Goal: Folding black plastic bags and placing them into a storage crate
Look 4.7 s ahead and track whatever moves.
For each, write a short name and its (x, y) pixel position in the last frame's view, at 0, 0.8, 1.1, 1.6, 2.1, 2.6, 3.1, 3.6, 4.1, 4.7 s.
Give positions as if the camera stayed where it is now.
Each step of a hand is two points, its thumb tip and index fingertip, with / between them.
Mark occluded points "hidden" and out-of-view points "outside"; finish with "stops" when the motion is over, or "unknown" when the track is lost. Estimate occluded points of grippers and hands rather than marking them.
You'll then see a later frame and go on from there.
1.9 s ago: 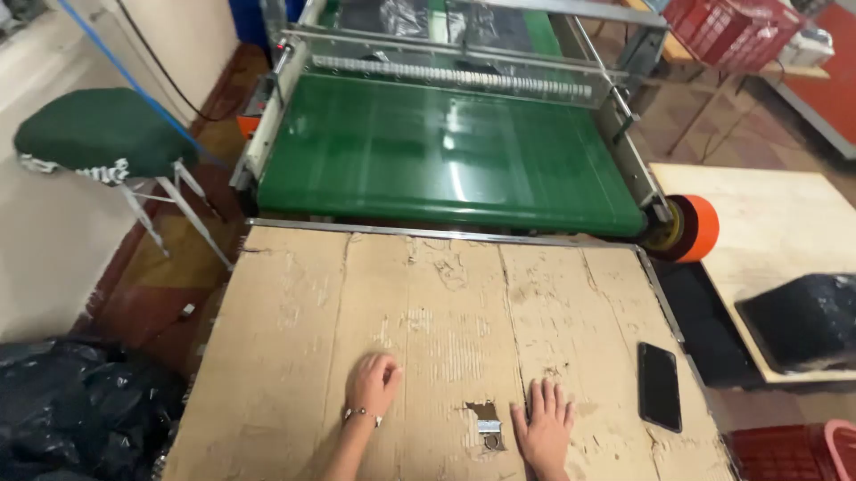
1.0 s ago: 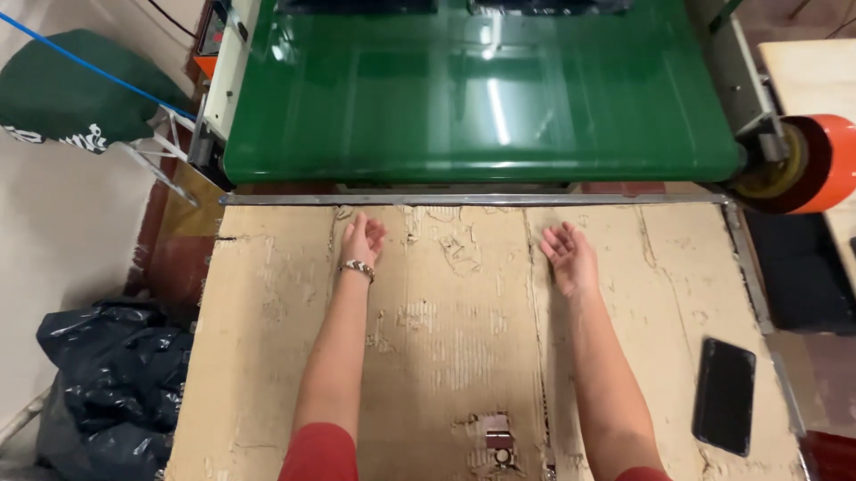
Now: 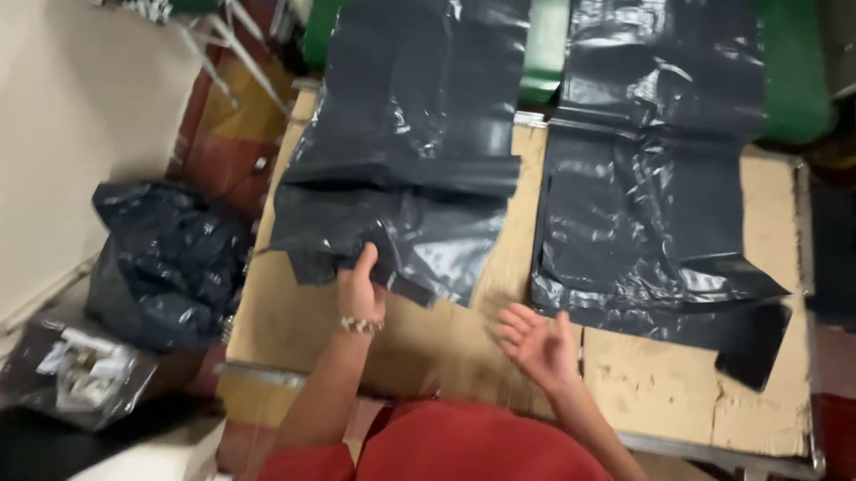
black plastic bag: (408, 140) (355, 300) (336, 335) (338, 339) (348, 338) (335, 335) outside (394, 200) (419, 187) (414, 195)
left hand: (374, 239)/(364, 242) (388, 252)/(399, 239) (368, 326)/(367, 326) (378, 357)/(352, 341) (395, 366)/(394, 364) (381, 392)/(366, 347) outside (221, 134)/(282, 132) (332, 188)/(323, 195) (373, 175)/(404, 191)
right hand: (569, 311)/(516, 305) (468, 349)/(480, 336) (467, 341)/(487, 325) (478, 332)/(478, 338) (497, 324)/(484, 333) (457, 331)/(472, 310) outside (516, 128)/(525, 143) (494, 110)/(513, 115) (476, 120)/(480, 105)

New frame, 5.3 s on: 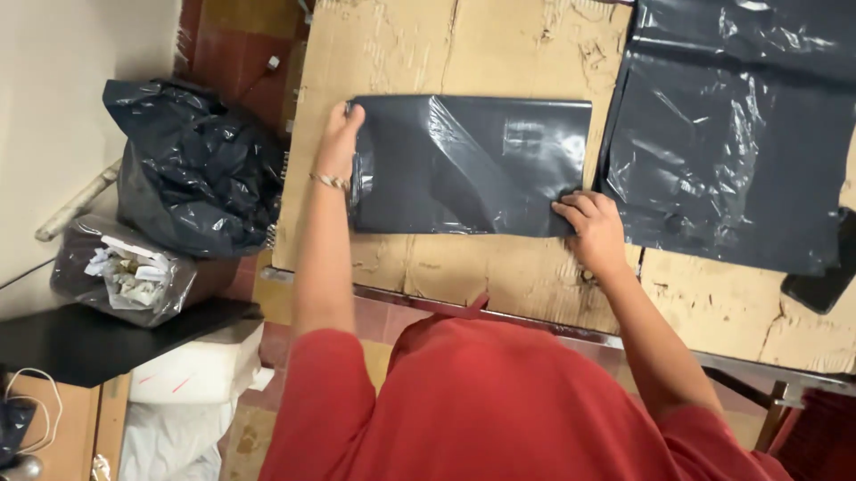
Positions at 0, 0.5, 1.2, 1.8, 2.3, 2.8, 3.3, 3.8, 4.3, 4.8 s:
black plastic bag: (468, 166) (466, 171) (483, 203) (395, 223) stops
black plastic bag: (733, 127) (733, 127) (733, 127) (733, 127) (649, 130) (648, 141) (681, 120) (676, 238) (679, 287) (605, 163)
left hand: (353, 108)/(347, 102) (395, 241)/(389, 244) (422, 189)/(405, 192) (585, 206)/(596, 183) (717, 204)/(719, 216) (688, 244)/(695, 227) (639, 244)/(654, 197) (639, 443)/(641, 447) (657, 454)/outside (530, 151)/(520, 160)
right hand: (567, 228)/(554, 208) (445, 244)/(433, 215) (517, 236)/(503, 237) (790, 207)/(799, 199) (794, 154)/(831, 165) (781, 174)/(814, 171) (853, 159)/outside outside outside (761, 104)/(767, 99)

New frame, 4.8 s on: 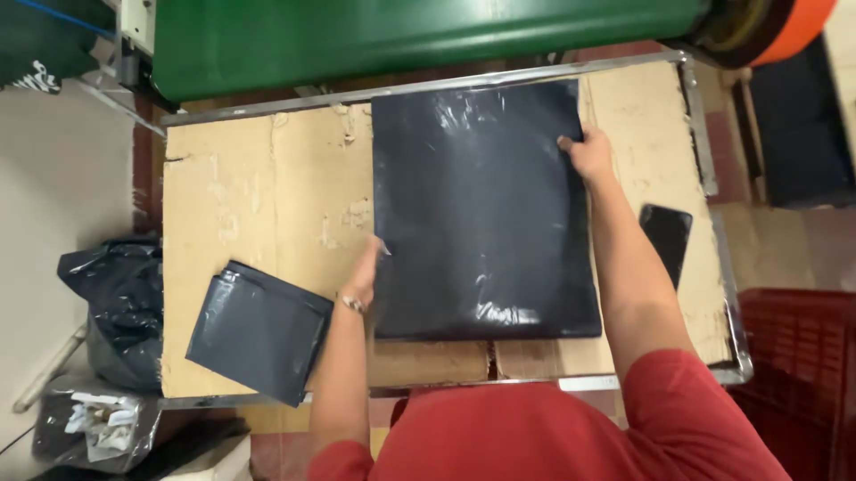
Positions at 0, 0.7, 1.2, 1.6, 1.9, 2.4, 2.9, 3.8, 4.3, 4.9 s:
black plastic bag: (484, 211) (481, 207) (480, 261) (481, 275) (476, 283) (502, 295) (536, 288) (468, 362) (222, 351) (219, 345)
left hand: (373, 233)/(379, 239) (413, 244)/(389, 221) (353, 192)/(398, 197) (396, 238)/(384, 218) (415, 287)/(405, 288) (503, 371)/(483, 356) (475, 270)/(460, 271) (373, 403)/(355, 379) (213, 316)/(205, 328) (222, 301)/(216, 308)
right hand: (559, 138)/(565, 132) (534, 126)/(539, 83) (558, 274)/(552, 263) (567, 318)/(557, 314) (546, 343)/(536, 314) (479, 380)/(477, 356) (566, 338)/(553, 338) (518, 325)/(526, 311) (302, 356)/(303, 348) (309, 343)/(313, 327)

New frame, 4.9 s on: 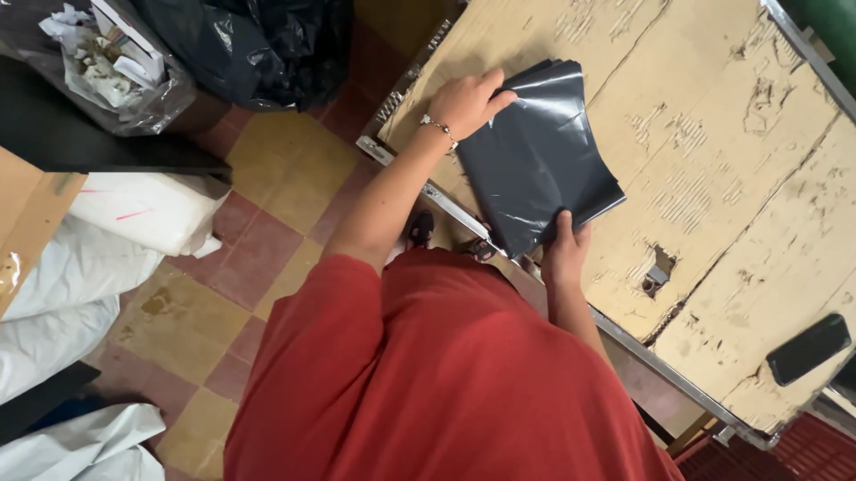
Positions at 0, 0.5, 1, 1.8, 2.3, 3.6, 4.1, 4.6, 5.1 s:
black plastic bag: (538, 154) (546, 134) (576, 172) outside outside hidden hidden hidden hidden
black plastic bag: hidden hidden hidden hidden hidden (568, 123) (550, 145) (546, 144) (579, 124)
left hand: (512, 95)/(488, 92) (527, 157)/(531, 97) (547, 102)/(540, 69) (734, 279)/(740, 277) (712, 68)/(705, 73) (547, 269)/(530, 272) (553, 254)/(573, 227) (490, 275)/(514, 223) (451, 213)/(467, 178)
right hand: (566, 211)/(571, 197) (472, 236)/(477, 193) (512, 227)/(535, 180) outside (794, 360)/(802, 356) (597, 246)/(604, 235) (592, 252)/(598, 242) (605, 241)/(608, 243) (627, 221)/(636, 201)

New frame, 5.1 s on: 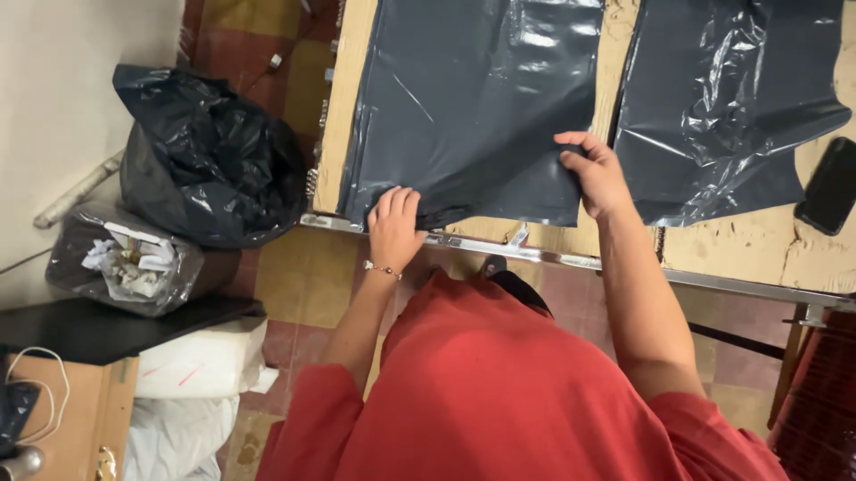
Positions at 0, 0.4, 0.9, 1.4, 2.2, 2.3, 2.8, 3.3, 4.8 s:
black plastic bag: (475, 107) (481, 100) (575, 143) (531, 15) (504, 31) (503, 44) (499, 61) (498, 55) (479, 67)
left hand: (423, 230)/(418, 196) (402, 224)/(418, 201) (380, 309)/(421, 292) outside (384, 128)/(389, 125) (378, 134)/(385, 126) (385, 129)/(386, 126) (392, 143)/(387, 153) (467, 108)/(449, 94)
right hand: (562, 158)/(561, 138) (563, 189)/(576, 167) (725, 317)/(690, 293) (663, 9)/outside (601, 137)/(616, 135) (597, 131)/(614, 131) (600, 133)/(602, 136) (610, 145)/(614, 147) outside

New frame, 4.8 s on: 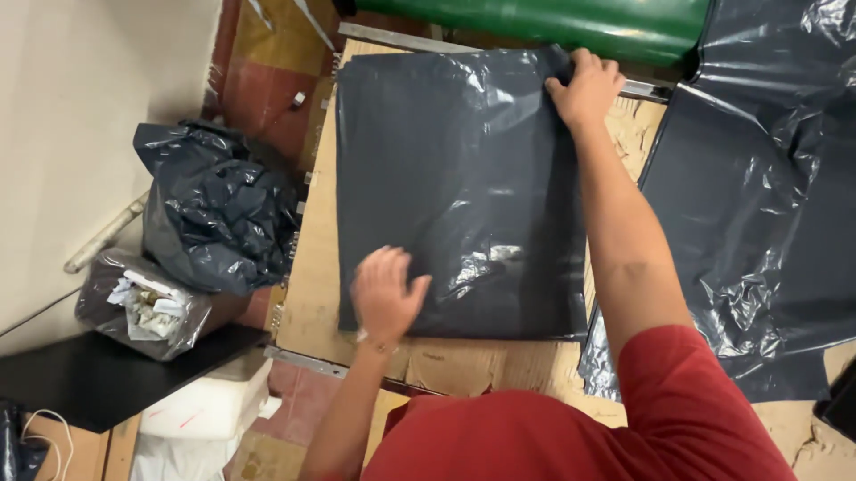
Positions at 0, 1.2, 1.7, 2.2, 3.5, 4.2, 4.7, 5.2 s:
black plastic bag: (461, 194) (449, 302) (464, 355) (425, 306) (433, 312) stops
black plastic bag: (749, 200) (749, 200) (749, 200) (749, 200) (682, 288) (636, 209) (628, 209) (619, 219)
left hand: (427, 273)/(409, 257) (391, 332)/(389, 321) (431, 284)/(435, 307) (369, 254)/(350, 238) outside (596, 181)/(644, 210) (523, 306)/(512, 295) (535, 326)/(517, 312)
right hand: (547, 80)/(573, 59) (475, 347)/(464, 320) (466, 386)/(464, 381) (677, 392)/(677, 382) outside outside (742, 377)/(753, 369) (765, 365)/(787, 359)

